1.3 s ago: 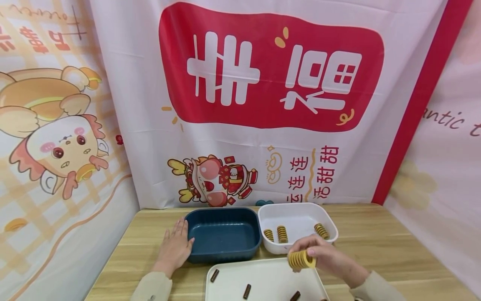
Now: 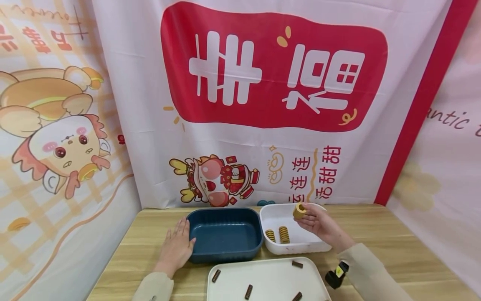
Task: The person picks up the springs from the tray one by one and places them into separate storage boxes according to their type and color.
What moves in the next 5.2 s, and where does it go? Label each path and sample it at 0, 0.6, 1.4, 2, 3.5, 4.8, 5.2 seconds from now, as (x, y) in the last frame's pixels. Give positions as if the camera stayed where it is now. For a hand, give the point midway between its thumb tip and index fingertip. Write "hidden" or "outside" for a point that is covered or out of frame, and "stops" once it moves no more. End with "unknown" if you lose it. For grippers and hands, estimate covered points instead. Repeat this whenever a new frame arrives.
yellow coil spring: (300, 212) (297, 216) (297, 226) (296, 230) (293, 232) (288, 233) (288, 233)
right hand: (296, 206) (291, 215) (290, 227) (288, 232) (287, 231) (297, 275) (309, 299)

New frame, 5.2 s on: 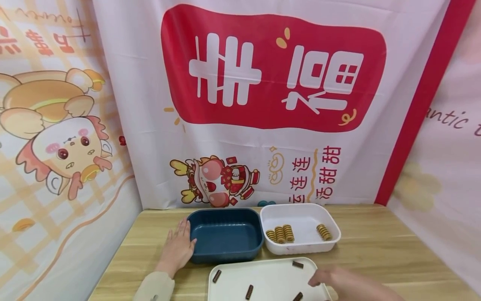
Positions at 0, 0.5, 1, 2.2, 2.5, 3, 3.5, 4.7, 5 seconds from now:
right hand: (310, 298) outside outside outside outside outside outside (307, 300) (307, 295)

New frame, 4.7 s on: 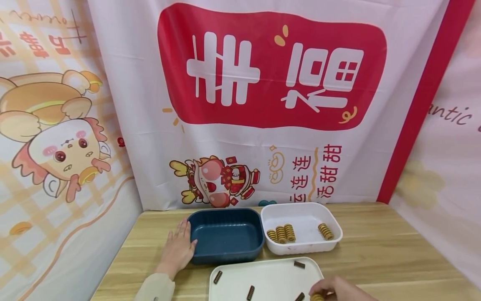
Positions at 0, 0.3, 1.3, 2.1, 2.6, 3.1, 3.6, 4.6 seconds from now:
yellow coil spring: (317, 298) (316, 296) (318, 284) (316, 269) (308, 245) (306, 224) (305, 218) (298, 231)
right hand: outside (309, 297) (309, 276) (308, 261) (303, 239) (304, 219) (295, 216) (291, 234)

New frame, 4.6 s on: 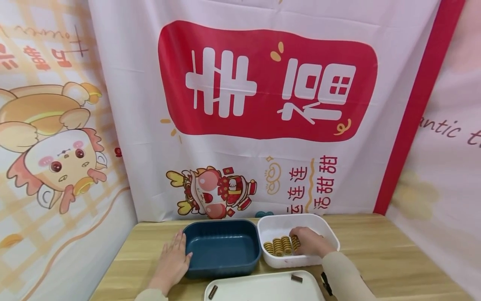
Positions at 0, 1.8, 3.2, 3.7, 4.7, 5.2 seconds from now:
yellow coil spring: (295, 242) (294, 245) (315, 249) stops
right hand: (288, 245) (287, 248) (316, 225) stops

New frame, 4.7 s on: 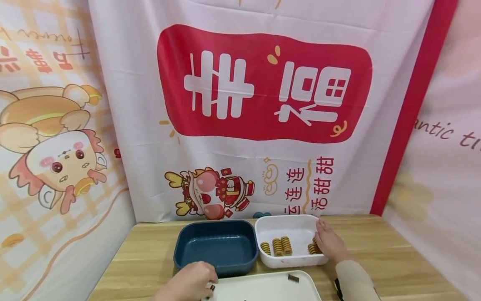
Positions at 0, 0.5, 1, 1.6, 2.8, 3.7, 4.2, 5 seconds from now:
small brown spring: (211, 290) hidden hidden (217, 291) (224, 258) (228, 233) (233, 239) (235, 246)
left hand: (212, 289) (214, 294) (216, 295) (217, 295) (221, 254) (226, 232) (233, 244) (233, 252)

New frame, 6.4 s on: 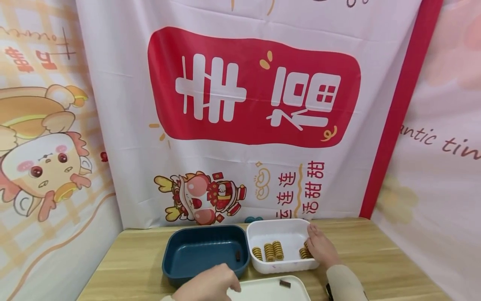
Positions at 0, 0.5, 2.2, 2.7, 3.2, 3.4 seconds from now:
left hand: (237, 300) outside unknown

